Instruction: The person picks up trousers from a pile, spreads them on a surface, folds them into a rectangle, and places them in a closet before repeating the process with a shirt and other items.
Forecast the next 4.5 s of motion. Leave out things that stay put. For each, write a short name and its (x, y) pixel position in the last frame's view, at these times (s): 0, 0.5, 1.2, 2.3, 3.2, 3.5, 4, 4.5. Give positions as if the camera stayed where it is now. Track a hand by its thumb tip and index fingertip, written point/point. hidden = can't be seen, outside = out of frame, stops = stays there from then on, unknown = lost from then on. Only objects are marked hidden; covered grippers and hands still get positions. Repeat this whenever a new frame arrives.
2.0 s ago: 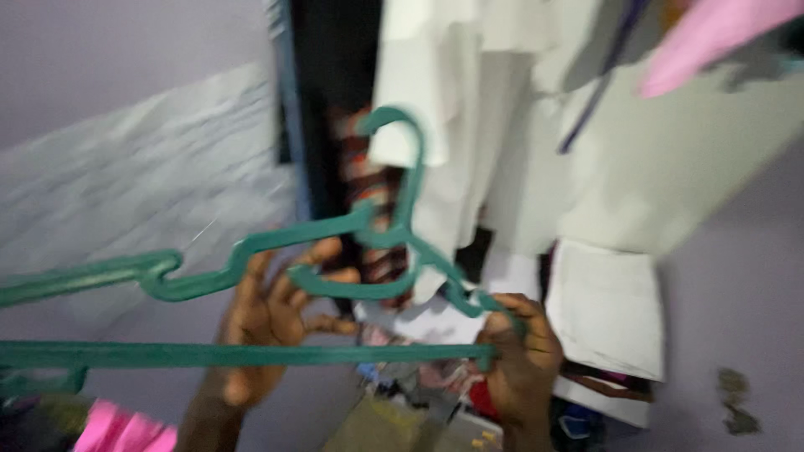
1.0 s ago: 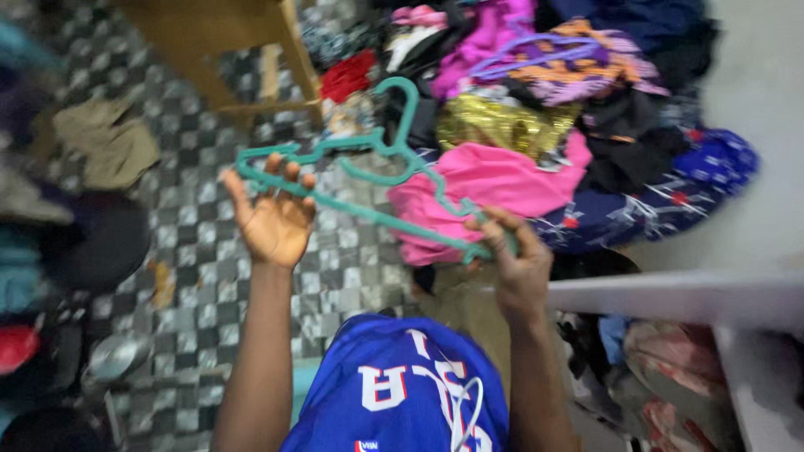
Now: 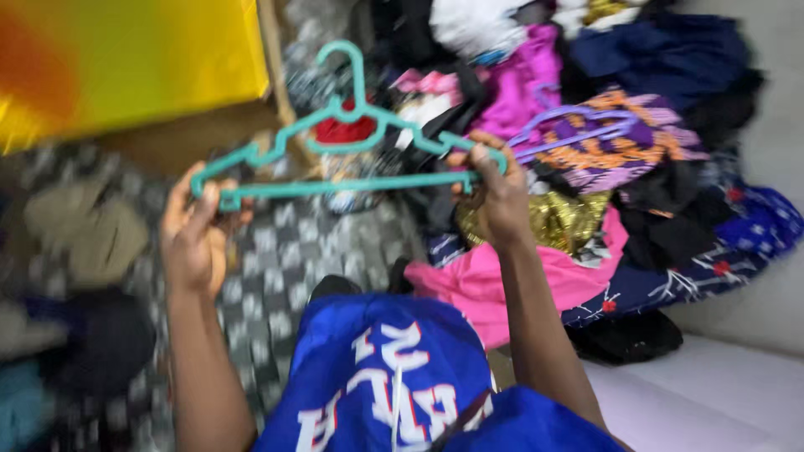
green plastic hanger: (349, 151) (426, 123) (439, 110) (599, 73) stops
maroon trousers: hidden hidden outside outside outside (523, 10) (426, 30) (385, 84)
left hand: (213, 192)/(206, 168) (286, 58)/(293, 47) outside outside outside outside (430, 6)/(445, 8) (288, 99)/(321, 109)
right hand: (483, 153)/(476, 139) (512, 126)/(518, 122) (483, 114)/(486, 120) (566, 62)/(564, 65) (535, 47)/(517, 41) (554, 46)/(536, 42) (458, 64)/(436, 57) (431, 118)/(446, 109)

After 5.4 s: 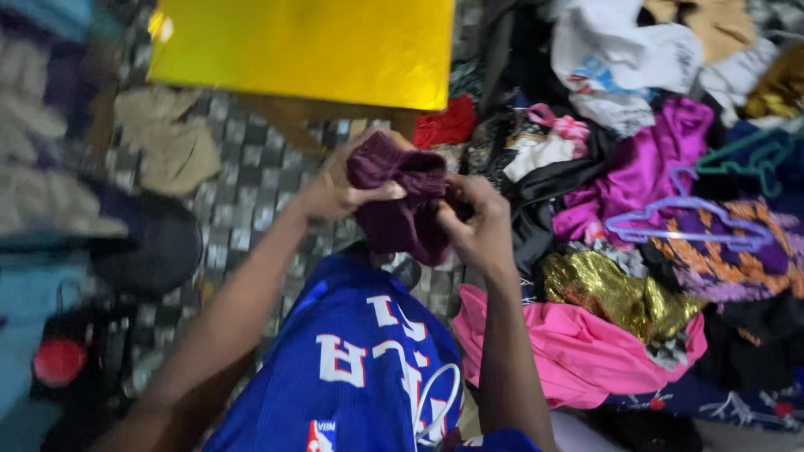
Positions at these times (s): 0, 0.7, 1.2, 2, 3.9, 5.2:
maroon trousers: (402, 198) (238, 166) (97, 145) (120, 94) outside outside
left hand: (400, 194)/(403, 154) (175, 163)/(152, 113) (66, 107)/(38, 83) (27, 78)/outside unknown
right hand: (444, 206)/(446, 182) (366, 142)/(356, 125) (192, 160)/(182, 109) (236, 43)/(226, 44) outside outside

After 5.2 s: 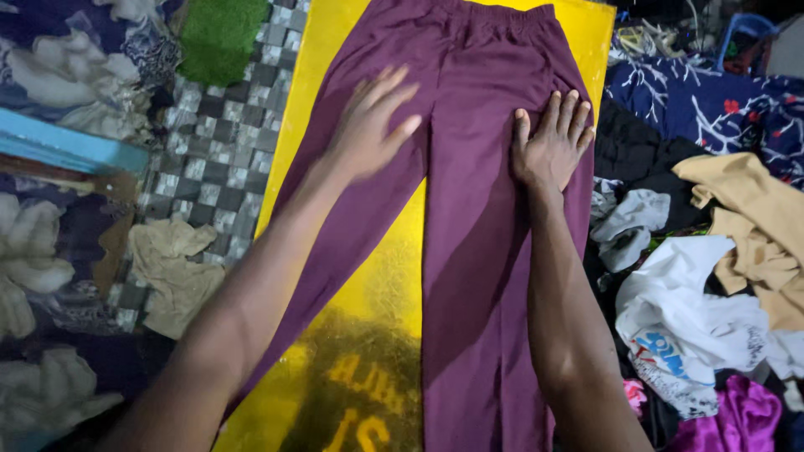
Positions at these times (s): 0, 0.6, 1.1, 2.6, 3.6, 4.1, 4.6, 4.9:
maroon trousers: (459, 188) (449, 216) (364, 341) outside (380, 414) (315, 413) (320, 398) (362, 352)
left hand: (410, 126)/(408, 90) (224, 371)/(230, 355) (158, 429)/(200, 419) outside outside outside (198, 430)/(216, 413) (231, 394)/(239, 365)
right hand: (520, 113)/(560, 94) (426, 244)/(434, 241) (241, 441)/(271, 405) outside outside outside outside outside

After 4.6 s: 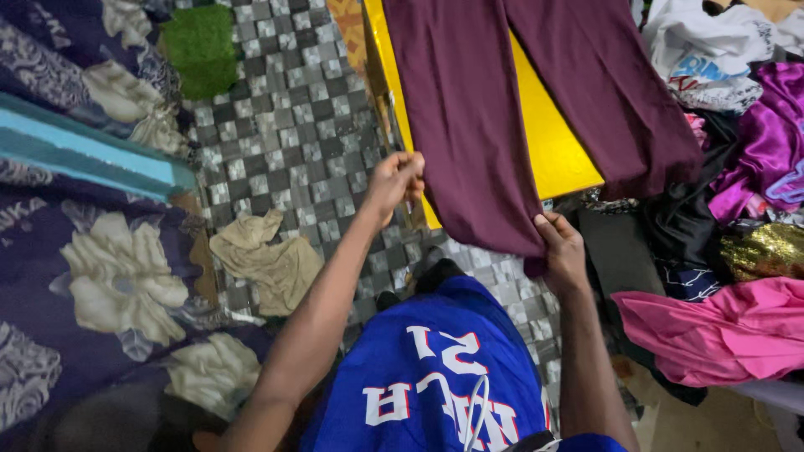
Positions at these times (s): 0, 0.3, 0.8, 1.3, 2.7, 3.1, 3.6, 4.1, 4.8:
maroon trousers: (502, 69) (507, 52) (513, 7) outside outside outside outside outside outside
left hand: (422, 162)/(423, 161) (428, 137)/(422, 119) (441, 54)/(438, 41) (406, 9)/outside outside outside outside outside outside
right hand: (542, 221)/(535, 217) (545, 218)/(551, 215) (517, 124)/(528, 117) (493, 98)/(509, 90) outside outside outside (505, 16)/outside (527, 55)/(535, 56)

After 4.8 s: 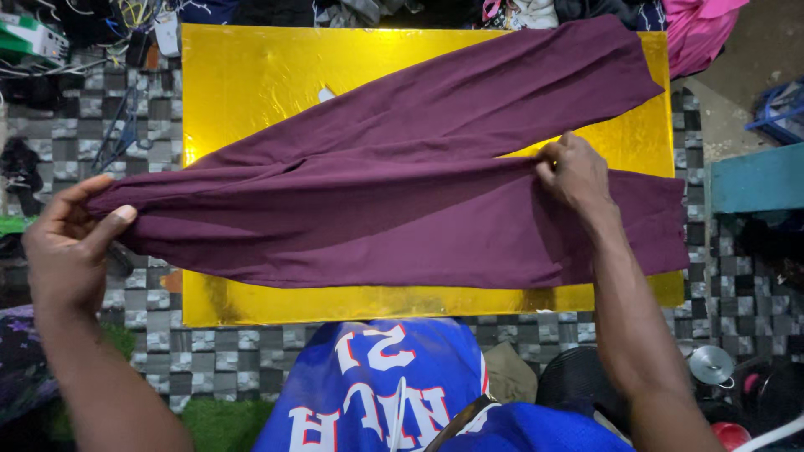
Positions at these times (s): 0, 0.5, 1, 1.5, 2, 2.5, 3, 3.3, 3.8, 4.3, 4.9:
maroon trousers: (408, 182) (404, 174) (401, 139) (412, 56) (432, 161) (431, 157) (422, 189) (426, 175) (455, 195) (492, 190) (573, 190)
left hand: (131, 214)/(109, 184) (132, 214)/(103, 184) (94, 178)/(47, 163) (83, 83)/(28, 67) (192, 215)/(179, 206) (188, 192)/(179, 183) (187, 205)/(167, 177) (291, 207)/(277, 185) (504, 219)/(490, 199) (697, 165)/(687, 148) (713, 114)/(711, 113)
right hand: (544, 164)/(545, 154) (559, 134)/(565, 124) (727, 111)/(725, 111) (790, 86)/(778, 73) (640, 199)/(649, 185) (642, 200)/(684, 196) (643, 237)/(704, 233) (637, 238)/(706, 238) (684, 225)/(709, 224) (713, 231)/(710, 224) (727, 217)/(726, 203)

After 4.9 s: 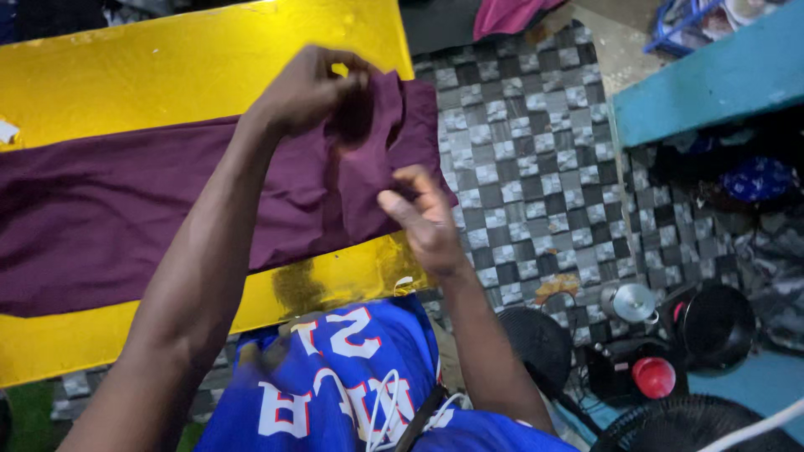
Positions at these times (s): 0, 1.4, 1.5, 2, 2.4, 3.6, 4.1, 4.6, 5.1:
maroon trousers: (144, 213) (152, 228) (148, 233) (143, 232) (110, 246) (85, 234) (91, 233) (120, 225) (150, 217)
left hand: (365, 81)/(376, 78) (250, 277)/(250, 262) (251, 280)/(252, 265) (259, 285)/(250, 269) (153, 236)/(186, 217) outside outside outside (192, 238)/(163, 188)
right hand: (392, 198)/(395, 181) (454, 190)/(459, 169) (453, 196)/(456, 177) (443, 168)/(460, 149) (286, 171)/(301, 134) (102, 204)/(115, 165) (88, 223)/(110, 180) (208, 236)/(223, 208) (455, 137)/(469, 147)

